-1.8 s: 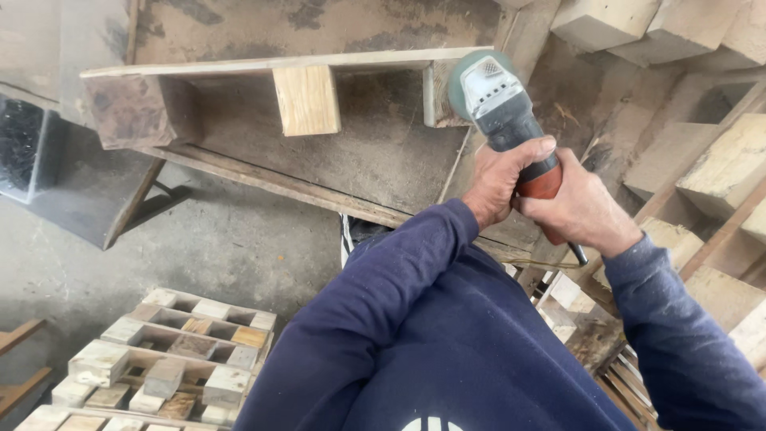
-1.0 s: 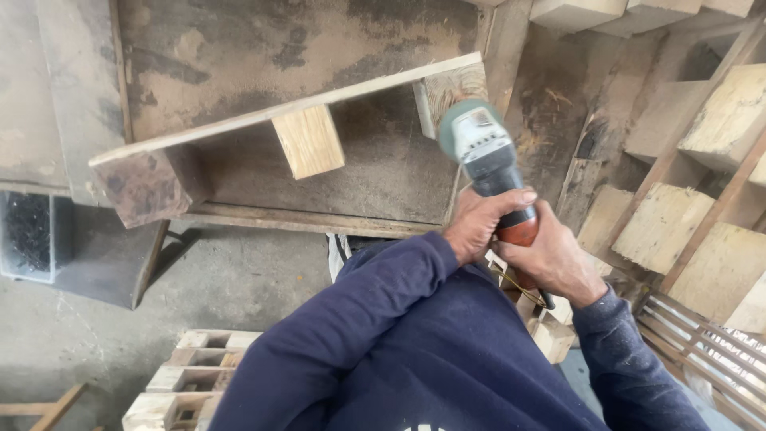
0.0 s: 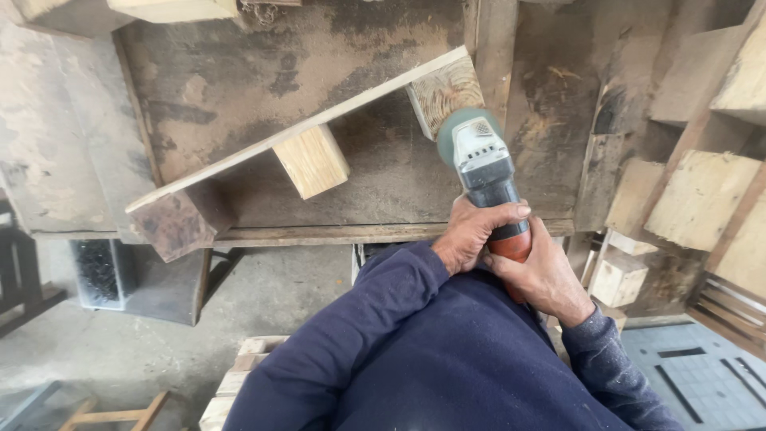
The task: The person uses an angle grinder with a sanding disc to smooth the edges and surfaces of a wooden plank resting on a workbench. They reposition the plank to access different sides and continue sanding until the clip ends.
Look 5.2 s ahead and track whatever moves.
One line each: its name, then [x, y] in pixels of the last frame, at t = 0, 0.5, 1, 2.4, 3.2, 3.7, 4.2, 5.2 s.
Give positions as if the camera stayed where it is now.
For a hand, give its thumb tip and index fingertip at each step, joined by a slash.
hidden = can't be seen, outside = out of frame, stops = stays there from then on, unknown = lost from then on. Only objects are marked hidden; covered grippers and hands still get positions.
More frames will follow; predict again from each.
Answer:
angle grinder with sanding disc: [491, 189] [494, 189] [501, 174] [523, 177] [467, 183] [522, 217] [535, 193] [451, 194]
wooden plank with three blocks: [305, 146] [305, 146] [305, 146] [305, 146] [305, 146] [285, 105] [289, 102] [297, 92]
left hand: [518, 209]/[513, 199] [528, 208]/[519, 195] [534, 193]/[525, 183] [558, 203]/[548, 177] [342, 184]/[332, 171] [365, 54]/[355, 48] unknown
right hand: [489, 258]/[514, 223] [498, 255]/[519, 215] [511, 243]/[533, 203] [504, 237]/[516, 213] [446, 217]/[456, 184] [492, 246]/[490, 227] [510, 220]/[505, 201] [431, 230]/[439, 204]

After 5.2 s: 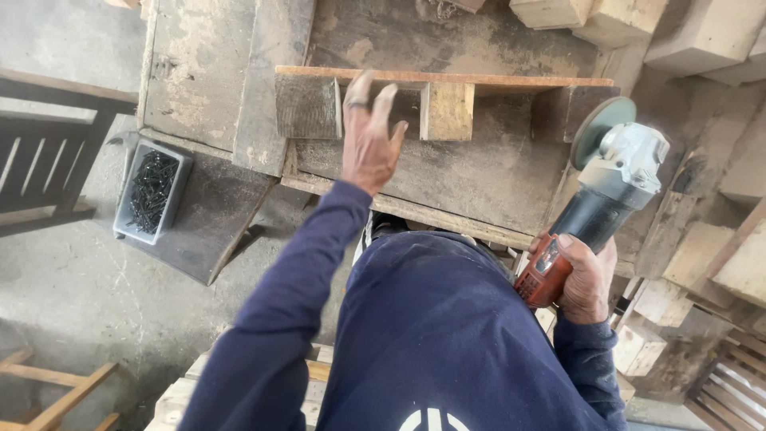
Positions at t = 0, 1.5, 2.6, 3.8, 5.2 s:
angle grinder with sanding disc: [595, 213] [713, 276] [679, 205] [429, 183] [410, 207]
wooden plank with three blocks: [448, 96] [483, 109] [485, 127] [493, 117] [493, 117]
left hand: [403, 120]/[390, 89] [509, 164]/[534, 73] [502, 182]/[488, 131] [454, 189]/[465, 184] [429, 201]/[439, 192]
right hand: [569, 240]/[570, 223] [676, 291]/[660, 274] [653, 230]/[651, 210] [448, 242]/[452, 170] [423, 255]/[430, 183]

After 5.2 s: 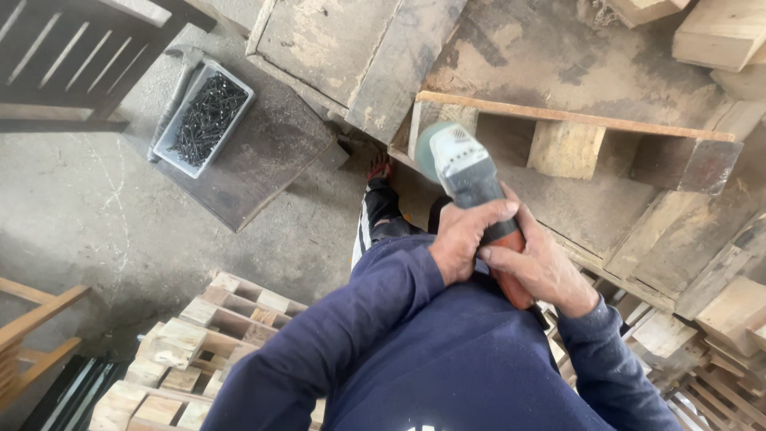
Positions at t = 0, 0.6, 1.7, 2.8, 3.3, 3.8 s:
angle grinder with sanding disc: [478, 194] [465, 167] [480, 151] [461, 198] [448, 182] [467, 202]
left hand: [507, 195]/[509, 188] [493, 190]/[495, 183] [507, 161]/[512, 154] [493, 207]/[494, 197] [479, 194]/[483, 184] [500, 207]/[498, 196]
right hand: [484, 248]/[504, 176] [473, 239]/[492, 167] [489, 214]/[506, 137] [487, 259]/[492, 182] [477, 248]/[480, 171] [489, 259]/[488, 185]

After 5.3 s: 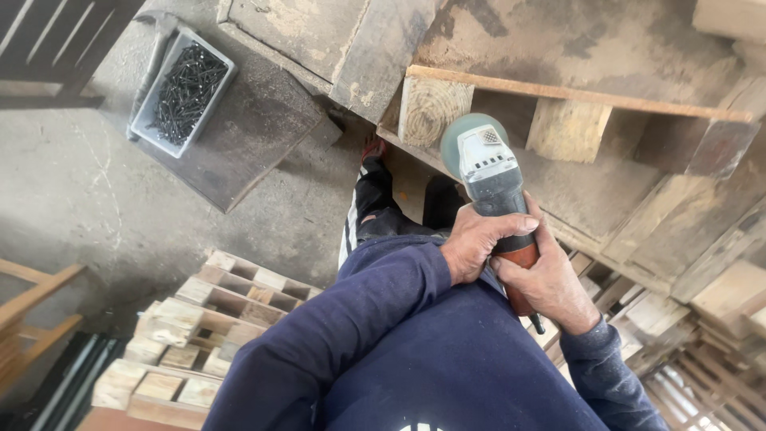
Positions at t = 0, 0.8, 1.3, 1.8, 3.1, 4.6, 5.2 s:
angle grinder with sanding disc: [499, 200] [482, 213] [494, 217] [504, 219] [489, 184] [511, 226] [506, 205]
left hand: [528, 223]/[526, 207] [510, 231]/[504, 214] [523, 235]/[517, 218] [532, 241]/[526, 224] [515, 204]/[512, 192] [541, 244]/[533, 232] [533, 238]/[528, 227]
right hand: [496, 262]/[527, 192] [485, 272]/[506, 201] [492, 274]/[517, 206] [497, 275]/[527, 212] [487, 248]/[519, 177] [504, 280]/[536, 220] [499, 274]/[532, 215]

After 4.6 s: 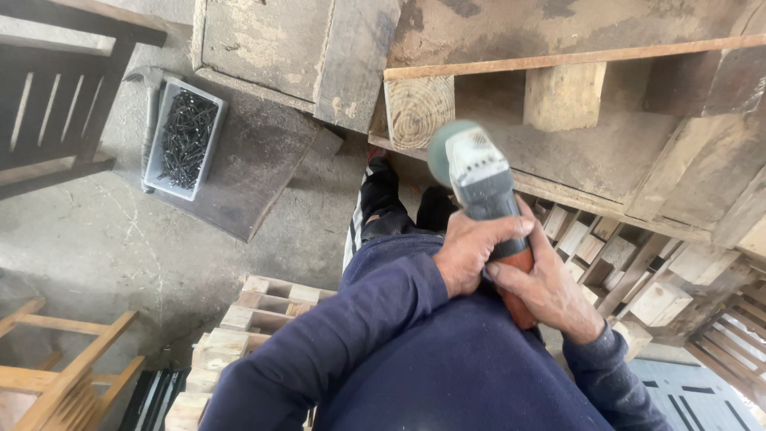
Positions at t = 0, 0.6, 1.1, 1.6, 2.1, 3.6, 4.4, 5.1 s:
angle grinder with sanding disc: [491, 204] [479, 183] [457, 203] [452, 166] [471, 166] [469, 132] [455, 136] [479, 190]
left hand: [524, 217]/[519, 204] [512, 213]/[510, 200] [492, 206]/[492, 194] [484, 192]/[486, 181] [502, 190]/[502, 180] [508, 126]/[502, 115] [491, 143]/[490, 133] [516, 193]/[511, 178]
right hand: [492, 262]/[519, 191] [484, 257]/[512, 187] [465, 260]/[489, 180] [461, 243]/[484, 165] [476, 235]/[499, 162] [511, 183]/[490, 104] [489, 202]/[487, 120] [506, 248]/[501, 164]

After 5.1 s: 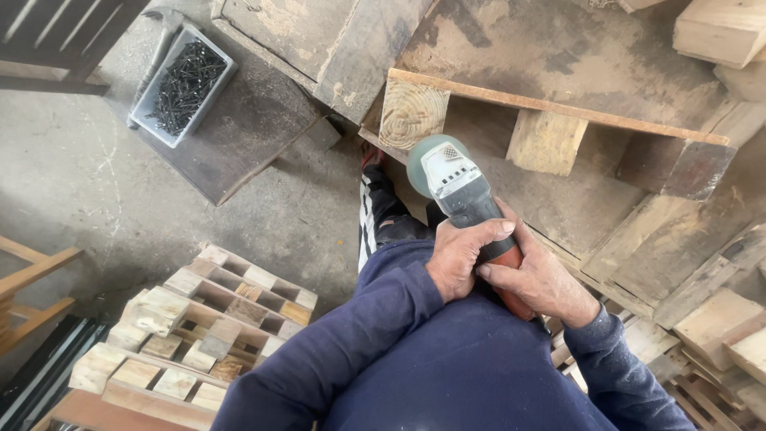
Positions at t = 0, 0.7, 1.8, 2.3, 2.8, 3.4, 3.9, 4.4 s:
angle grinder with sanding disc: [472, 210] [542, 212] [561, 228] [572, 226] [576, 224] [584, 203] [585, 220] [578, 240]
left hand: [504, 221]/[502, 206] [565, 237]/[560, 225] [593, 246]/[583, 234] [604, 242]/[593, 232] [608, 233]/[598, 226] [612, 229]/[599, 227] [617, 234]/[604, 226] [607, 258]/[595, 248]
right hand: [482, 268]/[497, 191] [524, 271]/[559, 212] [555, 280]/[586, 220] [576, 283]/[596, 220] [580, 277]/[603, 212] [585, 268]/[606, 211] [588, 275]/[609, 213] [584, 299]/[602, 234]

